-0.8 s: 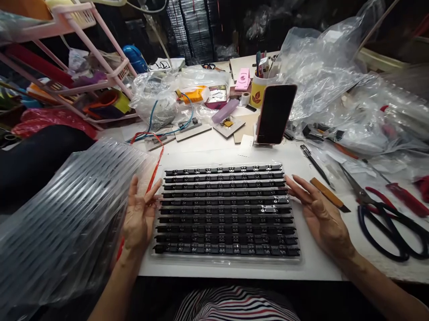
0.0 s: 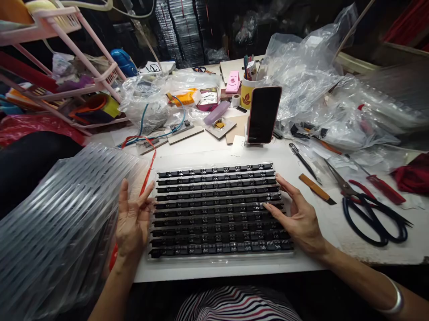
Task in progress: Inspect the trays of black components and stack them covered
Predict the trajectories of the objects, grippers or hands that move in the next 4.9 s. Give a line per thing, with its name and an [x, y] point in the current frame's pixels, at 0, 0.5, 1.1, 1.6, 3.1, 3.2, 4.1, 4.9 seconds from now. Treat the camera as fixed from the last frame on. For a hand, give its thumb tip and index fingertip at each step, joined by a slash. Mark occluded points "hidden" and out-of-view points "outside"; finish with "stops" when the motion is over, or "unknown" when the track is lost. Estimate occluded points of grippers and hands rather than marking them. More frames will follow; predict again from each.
clear tray of black components: [219, 211] [219, 210] [220, 212] [222, 216] [214, 226] [218, 222] [212, 225] [214, 215]
left hand: [137, 199]/[124, 182] [138, 198]/[128, 181] [139, 198]/[132, 181] [138, 200]/[132, 182] [151, 246]/[150, 218] [155, 268]/[152, 237] [167, 266]/[145, 242] [188, 274]/[180, 254]
right hand: [269, 205]/[278, 177] [279, 200]/[278, 178] stops

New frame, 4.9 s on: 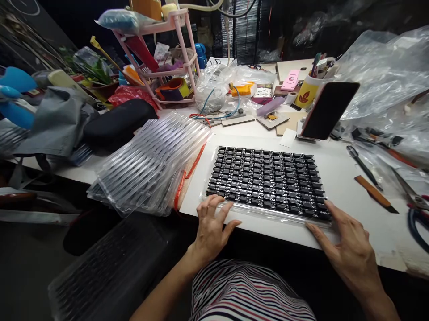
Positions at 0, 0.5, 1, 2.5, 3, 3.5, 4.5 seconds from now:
clear tray of black components: [265, 181] [266, 179] [269, 177] [269, 181] [269, 185] [268, 190] [268, 190]
clear ribbed plastic lid: [153, 157] [153, 157] [153, 157] hidden hidden [279, 182] [266, 183]
left hand: [237, 218]/[232, 202] [261, 225]/[255, 206] [293, 232]/[282, 212] unknown
right hand: [312, 225]/[326, 201] [314, 224]/[327, 202] [326, 223]/[338, 202] [339, 221]/[334, 204] unknown

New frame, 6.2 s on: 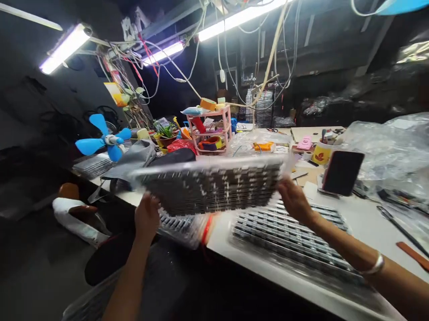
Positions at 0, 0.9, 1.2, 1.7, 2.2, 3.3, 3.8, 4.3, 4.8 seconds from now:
clear tray of black components: [213, 187] [295, 231] [291, 228] [290, 227] [294, 228] [297, 228] stops
clear ribbed plastic lid: [213, 171] [296, 226] [292, 223] [292, 222] [295, 222] [195, 190] [196, 191] [201, 191] [195, 195]
right hand: [277, 187]/[269, 185] [355, 231]/[356, 218] [310, 218]/[305, 221] [316, 216]/[311, 213] [355, 228]/[359, 219] [367, 235]/[360, 233] [354, 229]/[354, 231] [306, 202]/[307, 203] [324, 198]/[321, 198]

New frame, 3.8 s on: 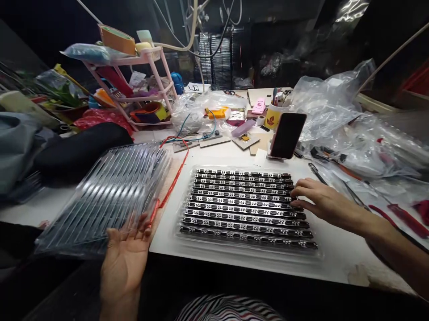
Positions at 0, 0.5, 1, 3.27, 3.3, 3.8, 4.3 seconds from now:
clear ribbed plastic lid: [111, 194] [110, 197] [102, 204] [115, 195] stops
left hand: [115, 225]/[136, 215] [170, 215]/[176, 204] [173, 197]/[169, 183] [192, 182]/[188, 177] stops
right hand: [291, 196]/[290, 197] [255, 174]/[256, 174] [269, 170]/[268, 169] [291, 186]/[289, 189] [291, 186]/[289, 190] [287, 182]/[287, 183] [286, 176]/[286, 177]

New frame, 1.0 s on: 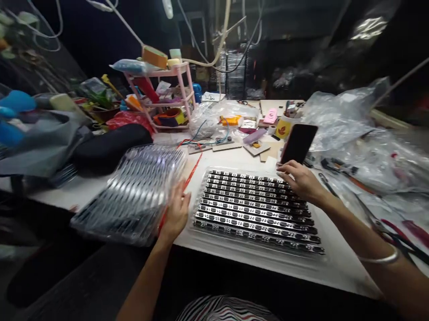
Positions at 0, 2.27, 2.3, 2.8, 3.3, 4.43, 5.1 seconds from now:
clear ribbed plastic lid: [134, 190] [144, 183] [144, 183] [144, 183] [144, 183] [139, 186] [133, 187]
left hand: [190, 192]/[186, 179] [207, 180]/[202, 175] stops
right hand: [280, 175]/[278, 175] [300, 192]/[299, 195] [300, 192]/[299, 195] [297, 188]/[297, 190] [296, 183]/[295, 184] [319, 189]/[311, 184] [325, 225]/[319, 217]

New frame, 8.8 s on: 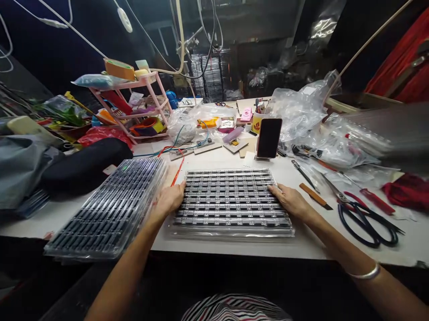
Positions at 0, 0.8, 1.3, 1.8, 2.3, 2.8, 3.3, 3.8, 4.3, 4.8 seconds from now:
clear ribbed plastic lid: [231, 199] [232, 201] [175, 204] [105, 208] stops
right hand: [270, 186]/[270, 189] [278, 201]/[277, 190] [305, 198]/[299, 186] [258, 239]/[261, 201] [264, 234]/[270, 197] [265, 240]/[272, 198] [239, 263]/[238, 212] [208, 259]/[209, 213] [236, 248]/[238, 210] [230, 271]/[228, 227]

